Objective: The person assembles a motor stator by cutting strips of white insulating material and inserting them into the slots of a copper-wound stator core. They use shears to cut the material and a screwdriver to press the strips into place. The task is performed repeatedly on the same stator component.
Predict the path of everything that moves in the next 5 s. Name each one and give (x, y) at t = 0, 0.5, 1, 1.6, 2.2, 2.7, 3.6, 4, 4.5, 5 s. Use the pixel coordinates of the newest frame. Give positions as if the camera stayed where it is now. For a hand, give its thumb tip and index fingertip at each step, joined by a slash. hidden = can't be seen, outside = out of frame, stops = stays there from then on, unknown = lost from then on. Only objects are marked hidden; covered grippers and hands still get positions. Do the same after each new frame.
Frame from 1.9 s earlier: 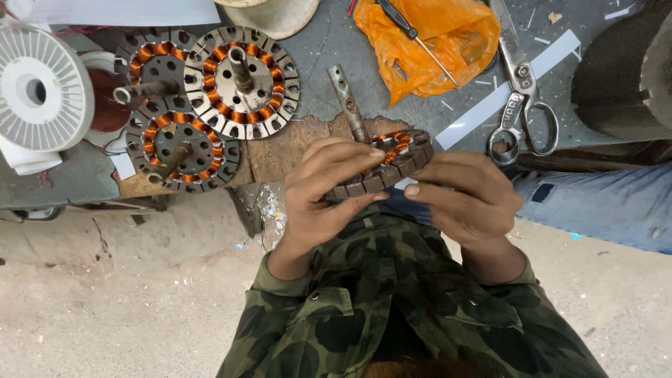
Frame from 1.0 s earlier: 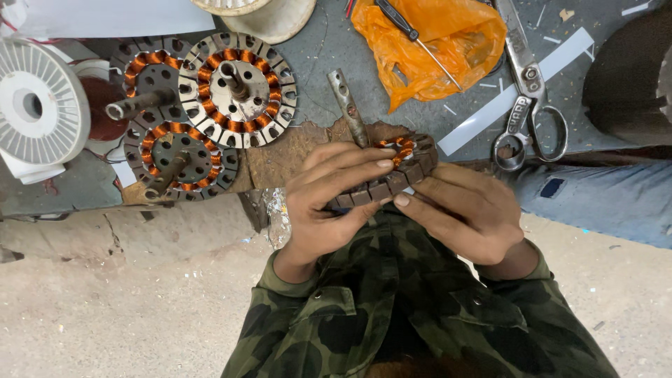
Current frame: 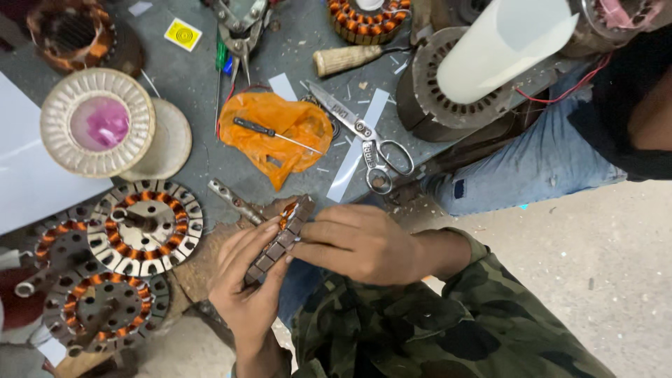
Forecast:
copper-wound stator with shaft: (278, 242) (267, 242) (295, 262) (293, 262) (288, 238) (283, 245) (294, 247) (289, 235) (288, 244) (296, 254)
left hand: (290, 254)/(271, 227) (284, 252)/(261, 224) (314, 278)/(280, 252) (312, 281)/(277, 261) (307, 258)/(274, 228) (306, 264)/(274, 234) (319, 267)/(282, 241) (303, 257)/(273, 227) (312, 262)/(277, 237) (313, 276)/(292, 256)
right hand: (320, 258)/(297, 246) (306, 249)/(290, 226) (311, 261)/(308, 241) (309, 259)/(304, 248) (307, 249)/(315, 240) (308, 238)/(310, 208) (309, 258)/(331, 245) (298, 247)/(308, 233) (311, 235)/(312, 213) (310, 246)/(327, 238)

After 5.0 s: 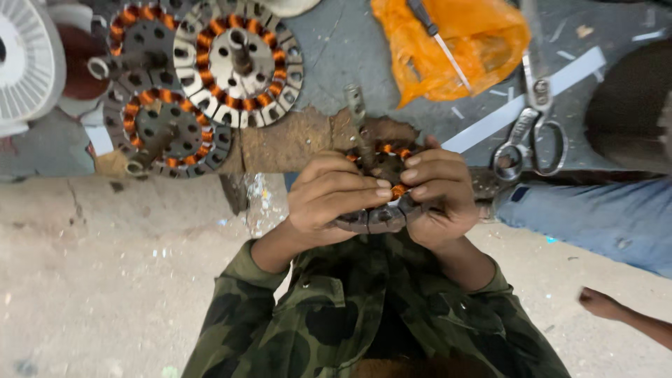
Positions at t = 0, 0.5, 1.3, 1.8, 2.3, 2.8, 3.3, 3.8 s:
copper-wound stator with shaft: (380, 189) (365, 141) (381, 136) (384, 136) (383, 131) (366, 140) (368, 136) (332, 102)
black-handled screwdriver: (436, 35) (430, 36) (611, 80) (486, 147) (481, 180) (506, 155) (466, 206) (473, 18)
left hand: (383, 219)/(381, 192) (360, 159)/(345, 121) (389, 170)/(379, 113) (391, 166)/(384, 111) (392, 158)/(381, 112) (375, 158)/(368, 125) (374, 155)/(367, 117) (333, 96)/(307, 44)
right hand: (396, 189)/(419, 191) (464, 54)/(465, 46) (545, 87)/(639, 27) (452, 135)/(499, 120) (434, 153)/(473, 163) (474, 145)/(505, 140) (416, 167)/(434, 172) (469, 64)/(488, 5)

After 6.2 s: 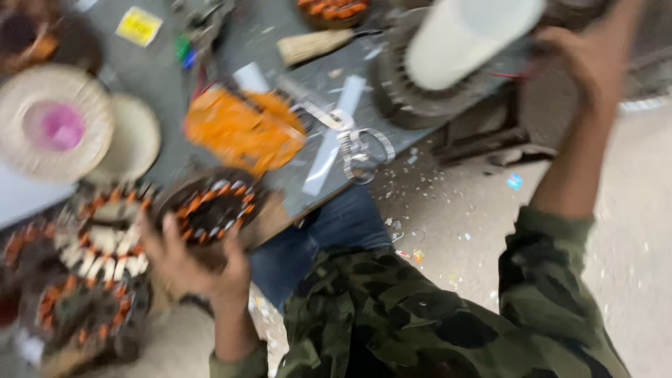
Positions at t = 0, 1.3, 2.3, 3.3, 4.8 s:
copper-wound stator with shaft: (210, 208) (219, 195) stops
large steel shears: (338, 123) (440, 161) (382, 212) (388, 197) (346, 118)
long white insulation strip: (333, 139) (340, 137) (359, 125) (356, 123) (328, 137)
left hand: (230, 224)/(166, 217) (330, 217)/(326, 196) (323, 185)/(310, 168) (324, 171)/(308, 156) (296, 238)/(287, 222)
right hand: (540, 37)/outside (408, 194)/(428, 152) (389, 255)/(362, 198) (393, 235)/(367, 186) (337, 212)/(322, 184)

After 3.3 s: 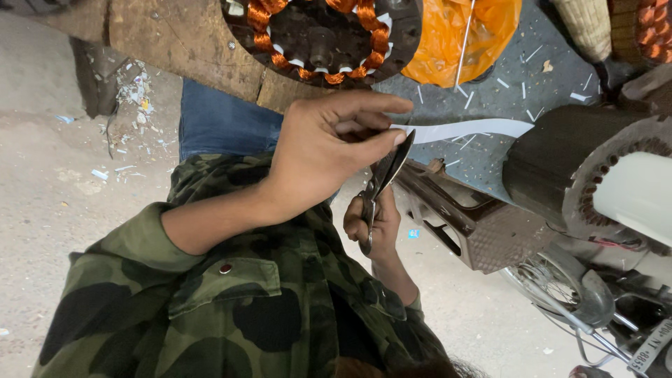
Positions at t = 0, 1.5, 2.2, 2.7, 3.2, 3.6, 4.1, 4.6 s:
copper-wound stator with shaft: (320, 26) (320, 26) outside (262, 74) (277, 74) (278, 79) (277, 68) (278, 72)
large steel shears: (376, 187) (447, 107) stops
long white insulation strip: (462, 128) (420, 103) stops
small white insulation piece: hidden (291, 135) hidden hidden (312, 124) (296, 116) (285, 107) (286, 106)
left hand: (397, 134)/(405, 103) (280, 133)/(290, 110) outside (254, 81)/(261, 14) (269, 113)/(275, 38) (263, 116)/(272, 59) (266, 112)/(277, 63) (264, 109)/(278, 64)
right hand: (347, 218)/(375, 161) (358, 176)/(384, 143) (360, 173)/(369, 165) (374, 179)/(392, 171) (307, 139)/(318, 141) (307, 138)/(310, 121) (295, 138)/(292, 113) (282, 139)/(279, 113)

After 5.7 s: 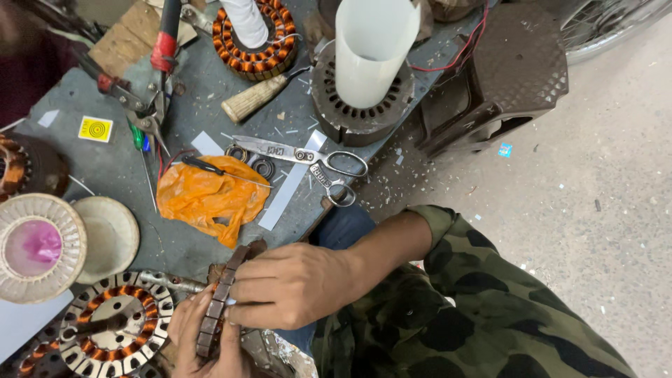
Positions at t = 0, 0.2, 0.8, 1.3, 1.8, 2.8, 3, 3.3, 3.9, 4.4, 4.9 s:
copper-wound stator with shaft: (223, 301) (221, 300) (217, 300) (219, 300) (237, 324) (240, 332) (238, 300) (238, 283) (235, 287) (262, 297) (243, 283)
left hand: (235, 312)/(210, 297) (235, 312)/(211, 298) (232, 310)/(207, 295) (233, 310)/(209, 296) (256, 326)/(228, 310) (266, 325)/(231, 311) (262, 310)/(227, 297) (253, 296)/(212, 282) (254, 302)/(212, 289) (268, 308)/(240, 303) (247, 297)/(205, 295)
right hand: (254, 316)/(236, 306) (250, 313)/(232, 303) (247, 314)/(225, 304) (244, 315)/(226, 305) (257, 326)/(226, 297) (262, 326)/(236, 302) (258, 302)/(246, 275) (251, 267)/(257, 271) (247, 278)/(240, 245) (270, 294)/(285, 271) (241, 202)/(224, 198)

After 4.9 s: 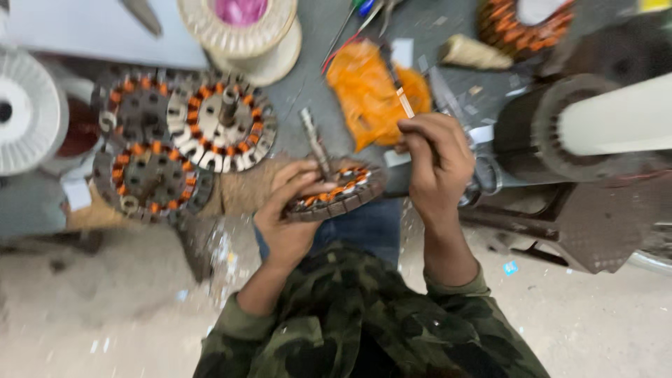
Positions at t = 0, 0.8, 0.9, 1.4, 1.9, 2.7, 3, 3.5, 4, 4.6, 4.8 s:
copper-wound stator with shaft: (336, 192) (322, 181) (324, 181) (329, 179) (327, 180) (321, 165) (317, 149) (323, 153) stops
black-handled screwdriver: (399, 89) (485, 114) (495, 137) (432, 171) (433, 201) (413, 183) (386, 87) (383, 96) stops
large steel shears: (467, 136) (467, 136) (467, 136) (467, 136) (467, 136) (467, 136) (467, 136) (468, 140) (483, 149) (449, 260) (428, 256)
long white insulation strip: (475, 136) (475, 136) (475, 136) (475, 136) (475, 136) (475, 136) (475, 136) (475, 136) (434, 167) (445, 156) (449, 161)
left hand: (333, 205)/(312, 175) (336, 204)/(314, 154) (339, 202)/(321, 157) (344, 203)/(329, 160) (335, 192)/(328, 164) (331, 173)/(320, 146) (321, 141)/(314, 119) (372, 227)/(382, 211) (379, 213)/(394, 191) (409, 190)/(407, 169) (411, 191)/(409, 171)
right hand: (410, 137)/(405, 122) (437, 113)/(461, 106) (445, 136)/(470, 125) (392, 175)/(428, 157) (392, 186)/(427, 187) (384, 174)/(404, 171) (400, 103)/(401, 72) (475, 177)/(481, 155) (486, 194)/(516, 158) (420, 276)/(447, 238) (420, 295)/(422, 236)

